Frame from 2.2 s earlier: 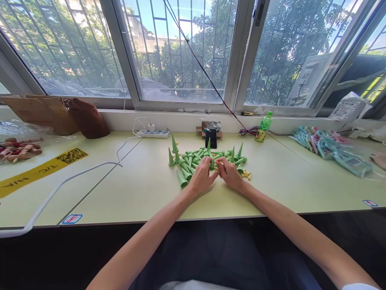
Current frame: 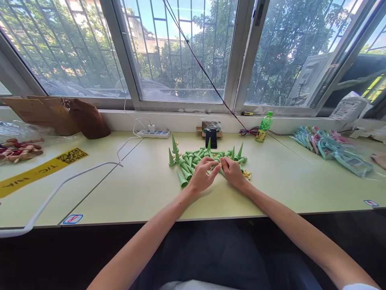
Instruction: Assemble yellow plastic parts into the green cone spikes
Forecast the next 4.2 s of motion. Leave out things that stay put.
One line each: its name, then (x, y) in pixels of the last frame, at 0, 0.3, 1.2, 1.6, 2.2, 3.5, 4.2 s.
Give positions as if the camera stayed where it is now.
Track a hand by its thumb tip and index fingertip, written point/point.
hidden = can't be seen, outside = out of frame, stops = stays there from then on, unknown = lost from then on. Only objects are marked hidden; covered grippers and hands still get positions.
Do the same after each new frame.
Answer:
left hand: (219, 166)/(221, 165) (215, 160)/(214, 164) (220, 169)/(214, 167) (219, 170)/(214, 161) (219, 170)/(218, 162) (217, 168)/(214, 160) (216, 159)/(215, 163)

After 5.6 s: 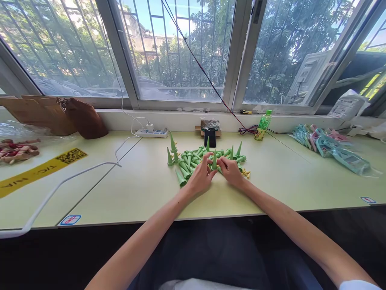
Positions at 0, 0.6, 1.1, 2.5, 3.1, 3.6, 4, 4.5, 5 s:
left hand: (217, 170)/(214, 155) (213, 158)/(211, 167) (217, 161)/(214, 167) (217, 168)/(215, 163) (217, 169)/(215, 164) (218, 168)/(216, 162) (210, 156)/(213, 162) (216, 160)/(215, 167) (216, 162)/(213, 164)
right hand: (218, 160)/(218, 167) (219, 160)/(220, 167) (218, 160)/(218, 165) (220, 158)/(219, 162) (220, 158)/(224, 167) (221, 158)/(225, 168) (223, 156)/(227, 166) (220, 159)/(223, 168) (219, 160)/(224, 169)

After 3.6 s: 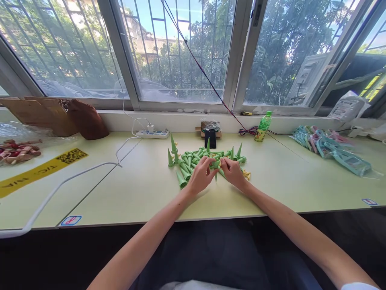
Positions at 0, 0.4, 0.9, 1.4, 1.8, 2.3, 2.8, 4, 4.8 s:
left hand: (218, 169)/(216, 163) (210, 157)/(213, 163) (216, 161)/(216, 168) (216, 163)/(213, 165) (217, 165)/(213, 161) (216, 170)/(212, 154) (212, 159)/(211, 162) (221, 172)/(216, 164) (218, 171)/(218, 168)

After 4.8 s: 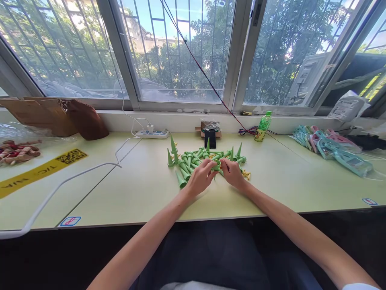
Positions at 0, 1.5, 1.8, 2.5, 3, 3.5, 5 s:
left hand: (218, 171)/(218, 168) (211, 159)/(213, 169) (214, 161)/(215, 168) (216, 163)/(214, 169) (217, 164)/(213, 167) (216, 167)/(213, 162) (221, 169)/(215, 169)

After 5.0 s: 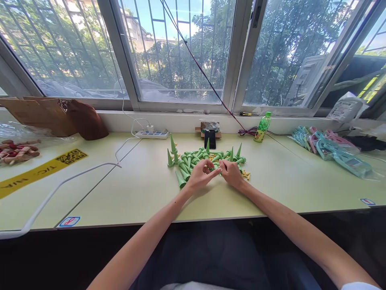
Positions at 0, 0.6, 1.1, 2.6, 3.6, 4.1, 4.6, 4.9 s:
left hand: (221, 170)/(215, 169) (223, 178)/(216, 175) (221, 180)/(214, 175) (216, 175)/(212, 170) (217, 165)/(213, 180) (218, 169)/(212, 178) (220, 175)/(211, 176) (220, 175)/(212, 177)

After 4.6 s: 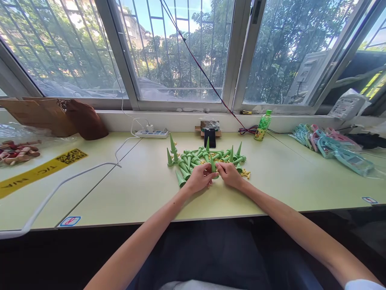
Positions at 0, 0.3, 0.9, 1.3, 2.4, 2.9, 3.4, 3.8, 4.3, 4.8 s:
left hand: (220, 174)/(211, 176) (220, 174)/(212, 176) (213, 163)/(214, 177) (215, 164)/(215, 173) (222, 172)/(213, 169) (222, 175)/(212, 175) (222, 176)/(211, 174) (221, 175)/(211, 173) (219, 172)/(214, 171) (216, 171)/(214, 171)

